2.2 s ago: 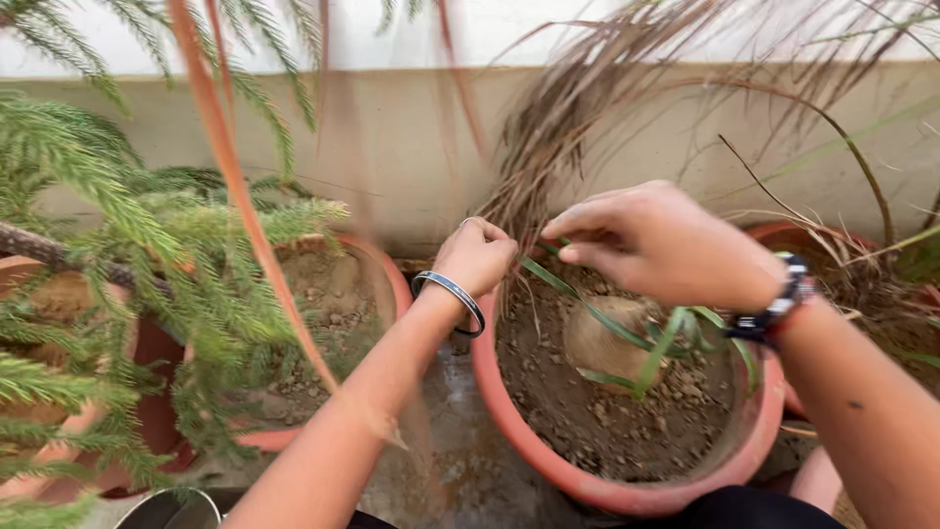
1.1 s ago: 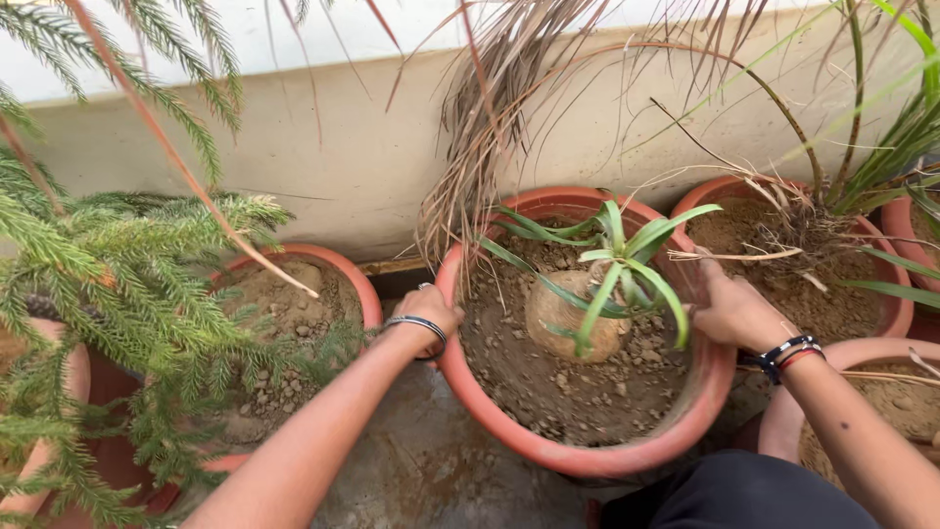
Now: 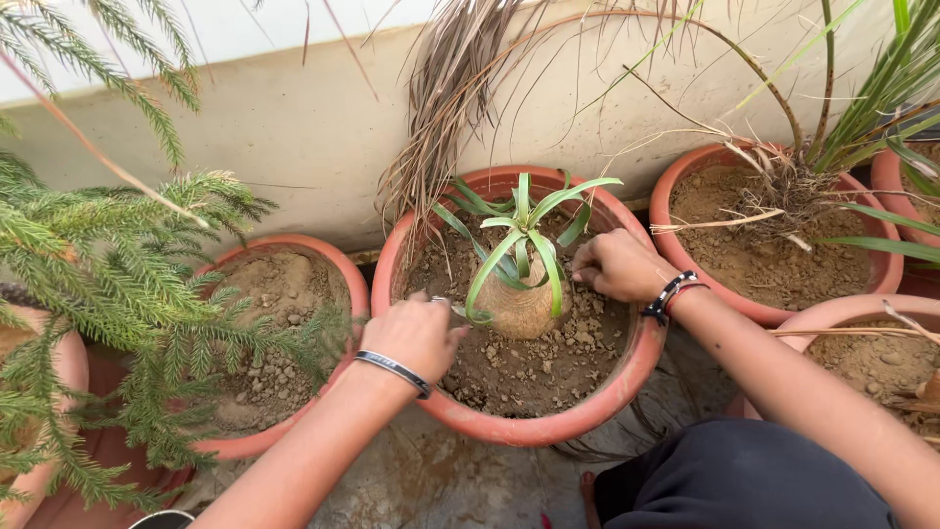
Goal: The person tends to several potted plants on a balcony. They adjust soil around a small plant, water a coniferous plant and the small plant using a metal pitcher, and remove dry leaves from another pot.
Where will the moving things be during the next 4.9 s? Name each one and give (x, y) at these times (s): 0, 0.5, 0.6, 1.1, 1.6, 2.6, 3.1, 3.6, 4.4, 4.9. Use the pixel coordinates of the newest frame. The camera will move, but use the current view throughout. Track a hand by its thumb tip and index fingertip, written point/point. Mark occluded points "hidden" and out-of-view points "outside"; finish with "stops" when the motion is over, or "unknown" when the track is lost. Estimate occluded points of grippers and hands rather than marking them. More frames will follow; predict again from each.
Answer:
left hand: (464, 330)/(440, 319) (597, 296)/(575, 287) (611, 287)/(598, 308) (613, 205)/(622, 202) (523, 80)/(549, 75) (488, 370)/(458, 360) (553, 362)/(532, 345) (578, 331)/(565, 296) (472, 260)/(441, 290) (418, 212)/(402, 247)
right hand: (583, 276)/(576, 271) (608, 259)/(602, 250) (609, 264)/(608, 256) (645, 211)/(634, 211) (636, 128)/(598, 136) (585, 325)/(584, 290) (590, 298)/(591, 280) (590, 303)/(590, 295) (577, 290)/(581, 284) (556, 313)/(561, 317)

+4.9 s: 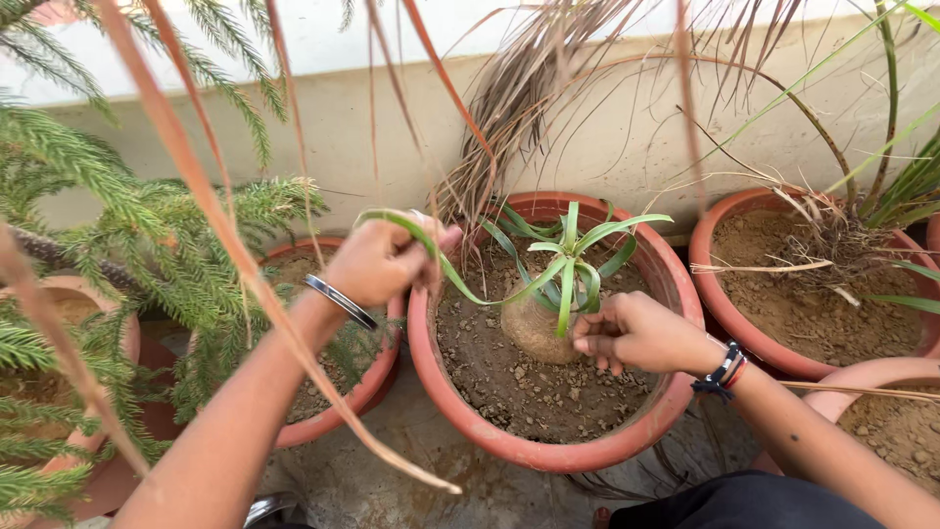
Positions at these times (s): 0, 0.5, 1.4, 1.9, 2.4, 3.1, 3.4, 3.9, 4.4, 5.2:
left hand: (451, 239)/(433, 271) (443, 205)/(418, 240) (436, 118)/(446, 153) (485, 145)/(500, 148) outside (497, 1)/outside (491, 148)/(467, 126) (502, 289)/(502, 287) (493, 298)/(501, 281) (505, 321)/(516, 308)
right hand: (576, 348)/(582, 352) (644, 361)/(632, 341) (488, 192)/(489, 208) (479, 11)/(481, 41) outside (500, 10)/(491, 7) (607, 155)/(588, 145) (634, 267)/(601, 255) (597, 282)/(580, 261) (599, 334)/(609, 319)

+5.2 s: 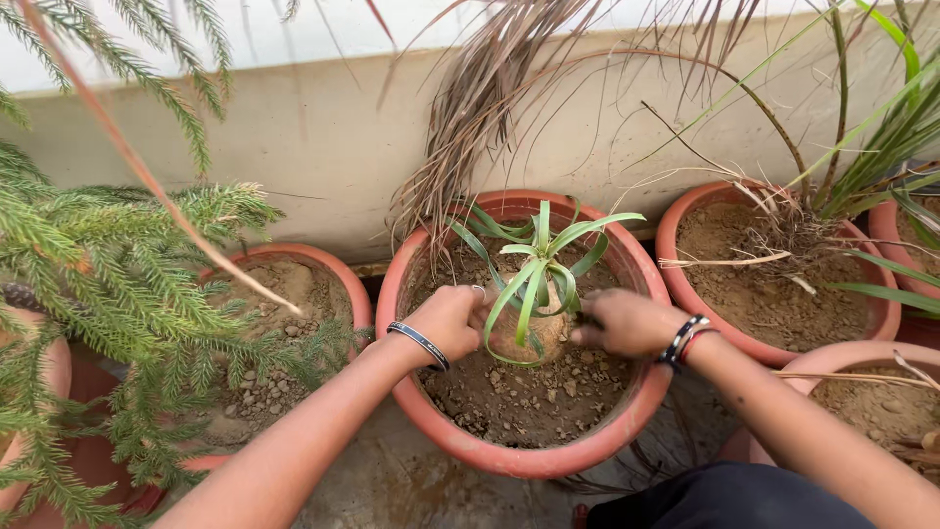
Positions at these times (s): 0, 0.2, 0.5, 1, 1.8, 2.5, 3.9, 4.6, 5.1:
left hand: (484, 332)/(495, 317) (485, 335)/(492, 322) (492, 406)/(506, 396) (478, 350)/(477, 344) (476, 390)/(476, 388) (487, 350)/(488, 346) (408, 286)/(430, 233) (198, 473)/(195, 454) (182, 513)/outside
right hand: (579, 339)/(588, 324) (573, 367)/(553, 352) (566, 410)/(545, 403) (538, 389)/(516, 385) (596, 349)/(591, 352) (590, 315)/(588, 306) (490, 405)/(455, 363) (224, 446)/(183, 437) (214, 516)/(187, 491)

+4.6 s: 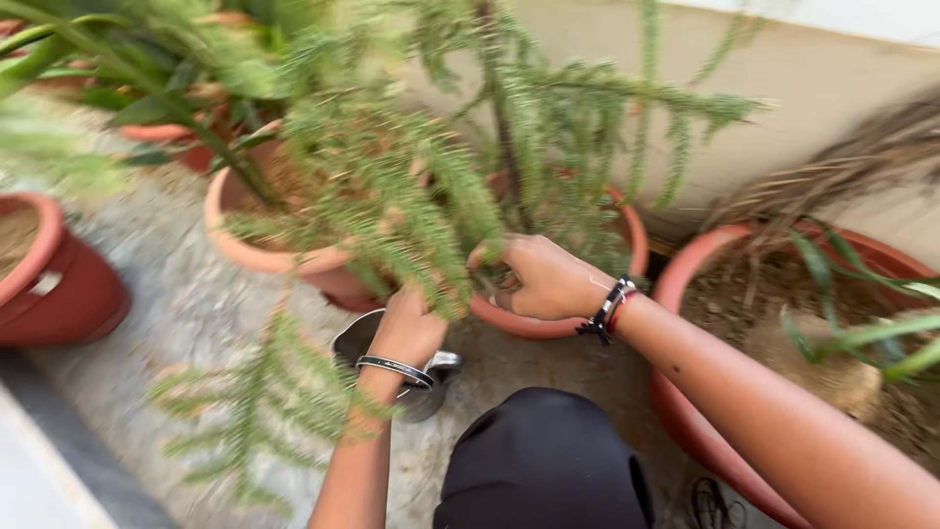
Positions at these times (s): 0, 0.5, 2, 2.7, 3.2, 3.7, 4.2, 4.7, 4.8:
steel pitcher: (394, 364) (354, 362) (459, 346) (586, 304) (611, 308) (658, 274) (606, 243) (604, 232) (602, 231)
left hand: (448, 296)/(447, 281) (397, 317)/(376, 335) (415, 321)/(408, 325) (516, 234)/(505, 219) (551, 348)/(555, 301) (599, 315)/(574, 239) (583, 285)/(576, 235) (582, 269)/(582, 251) (581, 266)/(581, 242)
right hand: (506, 287)/(479, 263) (431, 334)/(416, 304) (518, 350)/(557, 327) (656, 308)/(672, 283) (695, 271)/(717, 274) (750, 211)/(791, 209) (667, 165)/(694, 166) (648, 144)/(673, 146) (643, 146)/(673, 143)

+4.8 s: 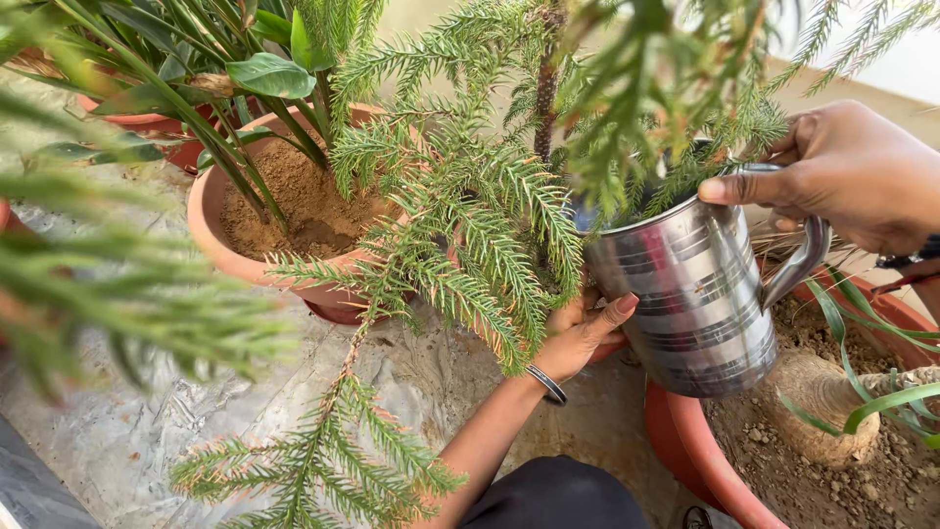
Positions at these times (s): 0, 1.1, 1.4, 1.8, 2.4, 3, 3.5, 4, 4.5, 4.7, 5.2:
steel pitcher: (681, 273) (683, 272) (683, 272) (687, 273) (685, 271) (687, 272) (684, 275) (685, 278) (683, 279) (683, 281) (747, 273)
left hand: (628, 304)/(625, 279) (631, 299)/(613, 261) (628, 298)/(608, 254) (628, 298)/(607, 255) (625, 296)/(616, 265) (623, 297)/(630, 284) (625, 300)/(633, 289) (626, 305)/(635, 286) (625, 307)/(628, 288) (629, 309)/(631, 290) (644, 301)/(628, 222)
right hand: (712, 195)/(741, 196) (713, 191)/(759, 187) (713, 191)/(762, 186) (710, 188)/(744, 179) (711, 183)/(735, 182) (718, 181)/(726, 174) (717, 192)/(731, 188) (719, 194)/(711, 184) (721, 199)/(718, 191) (728, 207)/(724, 194) (853, 220)/(878, 232)

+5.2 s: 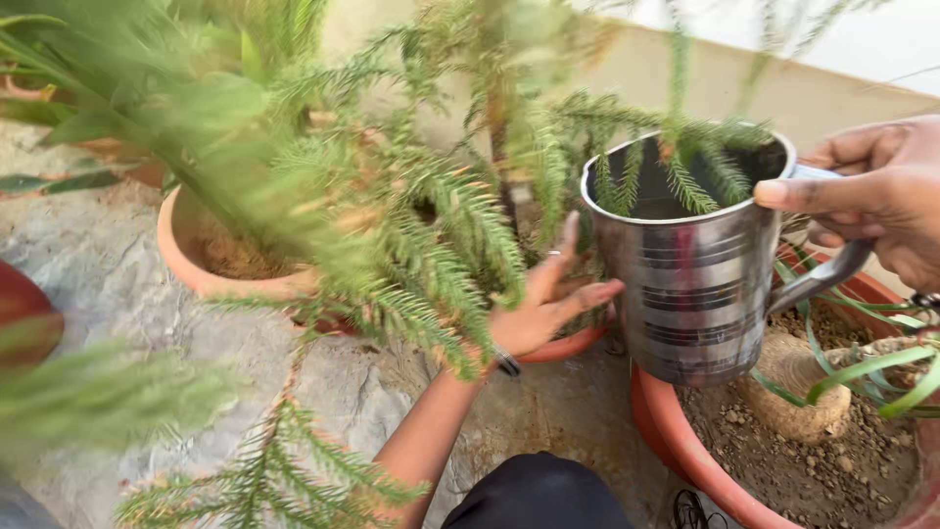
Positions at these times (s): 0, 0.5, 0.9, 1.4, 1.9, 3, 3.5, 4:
steel pitcher: (690, 253) (874, 241) outside outside outside outside outside outside
left hand: (598, 291)/(576, 217) (754, 329)/(698, 215) outside/(909, 192) outside outside outside outside outside
right hand: (773, 193)/(797, 201) outside outside outside outside outside outside outside

